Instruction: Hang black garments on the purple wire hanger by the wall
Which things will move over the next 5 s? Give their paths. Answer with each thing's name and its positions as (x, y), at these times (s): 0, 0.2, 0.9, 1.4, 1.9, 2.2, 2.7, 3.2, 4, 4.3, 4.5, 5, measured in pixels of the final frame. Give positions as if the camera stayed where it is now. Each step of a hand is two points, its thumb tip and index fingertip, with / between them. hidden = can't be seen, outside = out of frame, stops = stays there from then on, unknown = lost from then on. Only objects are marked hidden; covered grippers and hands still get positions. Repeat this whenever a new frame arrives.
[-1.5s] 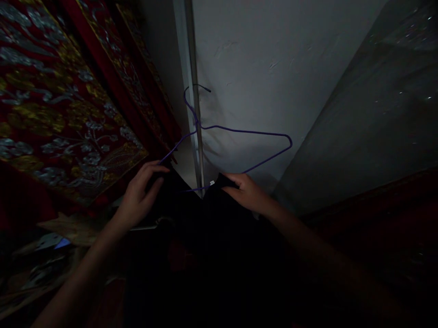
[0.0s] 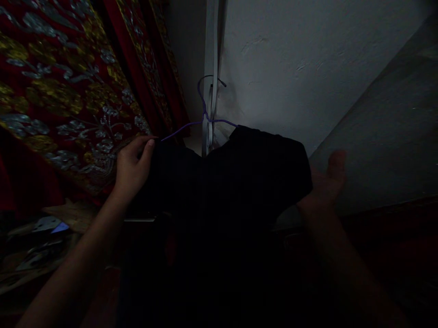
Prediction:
purple wire hanger: (209, 132) (185, 124) (207, 212) (245, 140) (214, 140) (218, 129) stops
black short-sleeved garment: (216, 210) (230, 200) (207, 268) (203, 205) (198, 203) (189, 208) (190, 209) (190, 208) (212, 206) (210, 210) (210, 204) (209, 198)
left hand: (153, 141)/(159, 141) (159, 133)/(162, 132) (231, 193)/(237, 183) (160, 169)/(175, 175) (168, 203)/(161, 198) (174, 216)/(168, 210) (193, 233)/(191, 229) (191, 239)/(189, 237) (203, 226)/(206, 229) (201, 223)/(203, 227) (201, 220)/(202, 225) (205, 209)/(207, 208)
right hand: (336, 147)/(273, 154) (312, 117)/(269, 135) unknown

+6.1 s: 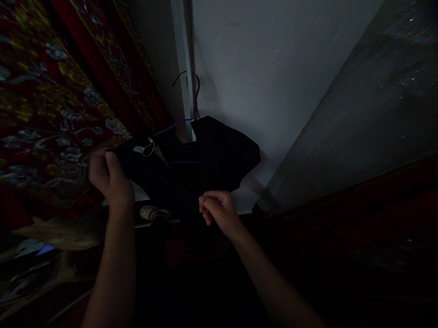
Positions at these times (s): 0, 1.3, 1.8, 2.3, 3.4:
black short-sleeved garment: (195, 196) (194, 201) (208, 206) (188, 235) (191, 288)
left hand: (145, 143)/(148, 150) (137, 183)/(136, 185) (170, 198)/(164, 197) (139, 226)/(74, 182) (191, 219)/(192, 216)
right hand: (200, 198)/(203, 211) (199, 207)/(201, 221) (229, 204)/(227, 218) (222, 209)/(222, 224) (191, 254)/(176, 254)

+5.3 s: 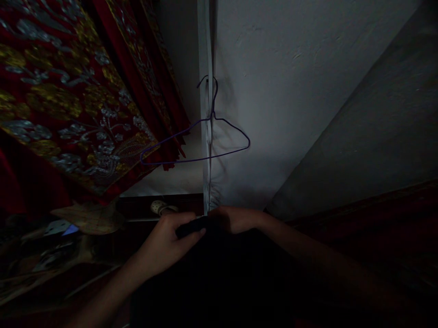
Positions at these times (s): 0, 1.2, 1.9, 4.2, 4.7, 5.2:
purple wire hanger: (208, 138) (208, 138) (208, 138) (214, 120) (183, 167) hidden
black short-sleeved garment: (209, 269) (205, 205) (194, 210) (225, 199) (215, 242) (193, 233)
left hand: (203, 229)/(197, 241) (156, 172)/(158, 171) (150, 154)/(152, 155) (174, 117)/(179, 129) (187, 148)/(201, 151) unknown
right hand: (216, 236)/(207, 235) (239, 166)/(238, 170) (231, 172)/(231, 175) (299, 120)/(296, 135) (250, 280)/(240, 243) (228, 193)/(225, 192)

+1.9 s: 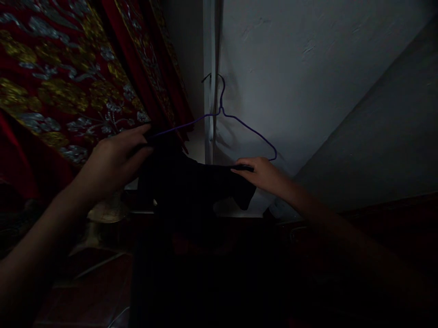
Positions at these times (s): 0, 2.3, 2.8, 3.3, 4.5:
purple wire hanger: (217, 137) (216, 118) (181, 163) hidden (208, 119)
black short-sleeved garment: (192, 205) (223, 196) (207, 236) (190, 227) (207, 198)
left hand: (151, 148)/(154, 150) (177, 113)/(181, 126) (186, 144)/(199, 147) unknown
right hand: (231, 170)/(232, 173) (303, 120)/(299, 135) (237, 274)/(233, 239) (226, 190)/(223, 190) (252, 178)/(261, 173)

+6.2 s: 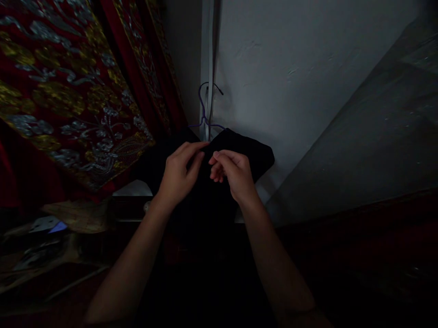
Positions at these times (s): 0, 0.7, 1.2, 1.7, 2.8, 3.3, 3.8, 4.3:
black short-sleeved garment: (205, 202) (197, 195) (199, 203) (200, 250) (196, 210) (200, 213) (196, 214) (193, 215)
left hand: (203, 157)/(210, 149) (125, 171)/(127, 171) (164, 202)/(165, 202) (187, 205)/(190, 206) (155, 207)/(155, 213) (160, 171)/(156, 177) (149, 184)/(148, 190) (163, 150)/(162, 151)
right hand: (214, 151)/(211, 163) (200, 205)/(199, 217) (221, 208)/(219, 220) (211, 213)/(207, 216) (222, 169)/(221, 172) (224, 172)/(228, 179) (224, 171)/(228, 178) (219, 176)/(218, 183)

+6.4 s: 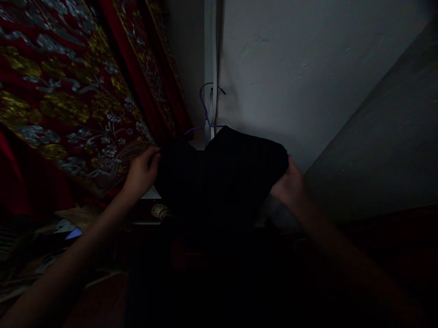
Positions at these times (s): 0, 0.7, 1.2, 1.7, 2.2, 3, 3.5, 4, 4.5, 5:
purple wire hanger: (207, 133) (171, 162) (189, 194) (238, 133) (214, 137) (212, 133) stops
black short-sleeved garment: (214, 196) (199, 228) (202, 245) (213, 207) (213, 207) (195, 200) (197, 207) (195, 207) (193, 207) (211, 207)
left hand: (161, 154)/(166, 152) (174, 158)/(178, 159) (212, 183)/(225, 183) (175, 192)/(187, 190) (189, 205)/(188, 201) (195, 227)/(190, 219) (201, 240)/(203, 235) (178, 233)/(183, 229) (183, 234)/(188, 232) (207, 235)/(201, 224)

